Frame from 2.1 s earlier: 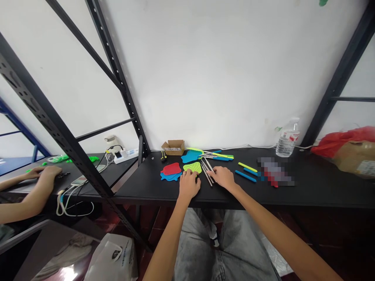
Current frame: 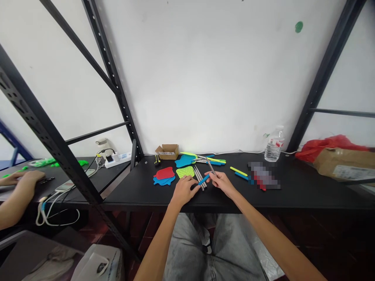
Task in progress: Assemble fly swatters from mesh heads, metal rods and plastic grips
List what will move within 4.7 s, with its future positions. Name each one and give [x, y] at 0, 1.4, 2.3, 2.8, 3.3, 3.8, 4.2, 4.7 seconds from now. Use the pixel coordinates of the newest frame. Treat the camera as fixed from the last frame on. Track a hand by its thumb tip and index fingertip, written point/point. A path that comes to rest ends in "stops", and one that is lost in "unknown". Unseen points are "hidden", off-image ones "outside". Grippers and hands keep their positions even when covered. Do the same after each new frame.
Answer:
silver metal rod: [212, 169] [226, 169] [225, 169] [223, 170] [221, 170] stops
left hand: [201, 186]/[199, 185] [196, 183]/[195, 184] stops
right hand: [211, 173]/[205, 175] [221, 166]/[214, 171] [217, 168]/[212, 174] [211, 172]/[208, 179] [215, 169]/[211, 171] [218, 168]/[213, 170] [217, 168]/[215, 174] [216, 169]/[212, 170]

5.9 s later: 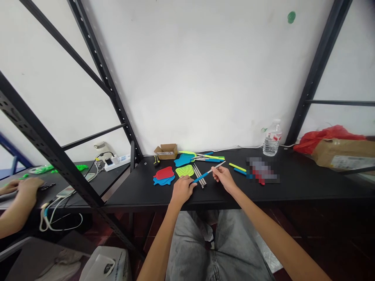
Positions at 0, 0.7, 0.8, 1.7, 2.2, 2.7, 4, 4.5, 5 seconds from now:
silver metal rod: [217, 166] [216, 165] [213, 165] [214, 166] [214, 167] [214, 166] [199, 178] stops
blue plastic grip: [200, 178] [224, 187] [224, 187] [223, 187] [223, 187] [223, 186] [213, 184] hidden hidden
blue mesh swatter head: [164, 180] [164, 180] [164, 180] [166, 179] [173, 174] [176, 174] [177, 169] stops
red mesh swatter head: [165, 173] [165, 173] [165, 173] [170, 174] [172, 170] [172, 171] [162, 179] stops
left hand: [196, 183]/[194, 184] [182, 179]/[178, 173] [181, 180]/[177, 173] [178, 181]/[177, 176] [177, 178]/[177, 172] [174, 174]/[174, 171] [175, 174]/[165, 170] stops
right hand: [213, 167]/[214, 173] [215, 164]/[213, 170] [214, 165]/[211, 171] [214, 166]/[211, 170] [214, 166]/[211, 170] [216, 169]/[210, 167] [207, 182]/[201, 181] stops

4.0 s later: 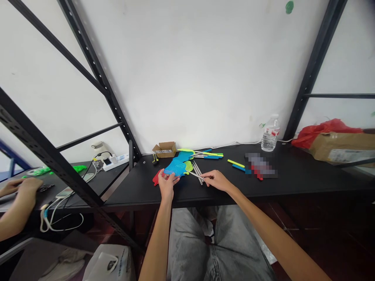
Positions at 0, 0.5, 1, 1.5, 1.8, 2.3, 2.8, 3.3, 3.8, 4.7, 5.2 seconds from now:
silver metal rod: [197, 176] [197, 176] [198, 176] [197, 176] [197, 176] [197, 176] [194, 177] [191, 170] [191, 170] [198, 158] [199, 157]
blue plastic grip: [212, 180] hidden hidden hidden hidden hidden [209, 181] [207, 171] [206, 172] [211, 158] [212, 158]
blue mesh swatter head: [175, 167] [176, 167] [176, 166] [177, 166] [178, 167] [179, 166] [172, 168] [167, 168] [168, 168] [182, 159] [182, 158]
left hand: [174, 172]/[164, 168] [175, 172]/[166, 169] [175, 172]/[166, 168] [177, 173]/[167, 167] [178, 173]/[168, 167] [178, 174]/[169, 166] [175, 170]/[167, 170] [171, 170]/[171, 176] [173, 171]/[174, 179] [182, 174]/[184, 173] [182, 175]/[184, 173]
right hand: [205, 179]/[199, 178] [205, 179]/[200, 178] [206, 179]/[200, 178] [206, 179]/[200, 180] [206, 179]/[201, 180] [205, 180]/[200, 179] [203, 179]/[198, 176] [207, 172]/[206, 172] [208, 170]/[207, 177] [213, 159]/[215, 154] [208, 164]/[205, 161]

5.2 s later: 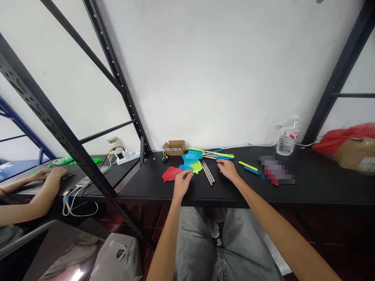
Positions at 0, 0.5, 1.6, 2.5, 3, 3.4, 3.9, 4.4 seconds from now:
silver metal rod: [209, 170] [209, 170] [225, 151] [210, 154] [199, 157] [228, 161] [229, 165] [229, 165]
neon yellow plastic grip: [248, 166] [248, 166] [249, 166] [218, 168] [198, 169] [199, 171] [201, 174] [201, 174]
left hand: [192, 173]/[194, 171] [193, 175]/[195, 173] [195, 179]/[196, 175] [195, 177]/[197, 175] [199, 176]/[199, 181] [197, 177]/[195, 184] [195, 178]/[195, 178] [195, 178]/[196, 177]
right hand: [219, 164]/[216, 160] [212, 170]/[212, 170] [230, 160]/[229, 163] unknown

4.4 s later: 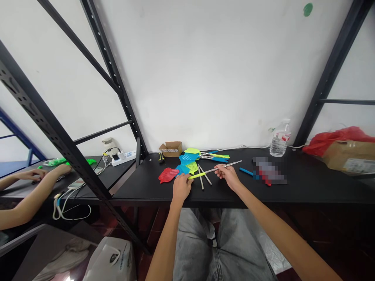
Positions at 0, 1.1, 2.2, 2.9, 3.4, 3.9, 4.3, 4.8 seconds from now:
silver metal rod: [224, 166] [223, 167] [217, 169] [214, 168] [213, 170] [215, 167] [217, 167] [223, 165]
left hand: [191, 179]/[192, 179] [195, 179]/[194, 178] [196, 179]/[196, 179] [195, 179]/[195, 178] [195, 179]/[195, 179] [194, 178]/[194, 177] [194, 180]/[195, 182] [200, 182]/[198, 179]

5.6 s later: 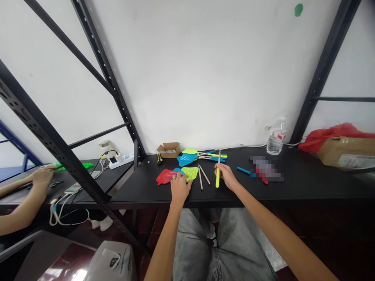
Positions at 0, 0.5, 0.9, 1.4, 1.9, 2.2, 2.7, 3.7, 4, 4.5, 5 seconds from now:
silver metal rod: [219, 159] [217, 155] [241, 159] [226, 164] [212, 162] [209, 166] [207, 168] [208, 169] [208, 169] [204, 167] [202, 164]
neon yellow plastic grip: [218, 178] [226, 175] hidden hidden hidden hidden hidden hidden hidden [220, 172] [220, 167]
neon yellow mesh swatter head: [189, 173] [191, 171] [190, 170] [188, 158] [186, 158] [187, 158] [187, 159] [187, 161] [188, 162] [180, 159] [178, 161]
left hand: [191, 180]/[187, 176] [194, 177]/[190, 175] [194, 174]/[190, 176] [181, 158]/[182, 159] [190, 167]/[179, 161] [191, 167]/[188, 164] [193, 167]/[192, 166] [195, 168]/[194, 165] [196, 169]/[195, 167] [189, 166]/[189, 165] [187, 165]/[186, 165]
right hand: [217, 164]/[216, 169] [217, 161]/[215, 165] [240, 169]/[244, 167] [230, 169]/[233, 169] [220, 167]/[219, 167] [217, 170]/[217, 169] [217, 172]/[216, 171] [218, 172]/[216, 171] [219, 172]/[215, 171] [217, 172]/[216, 168] [223, 169]/[222, 167]

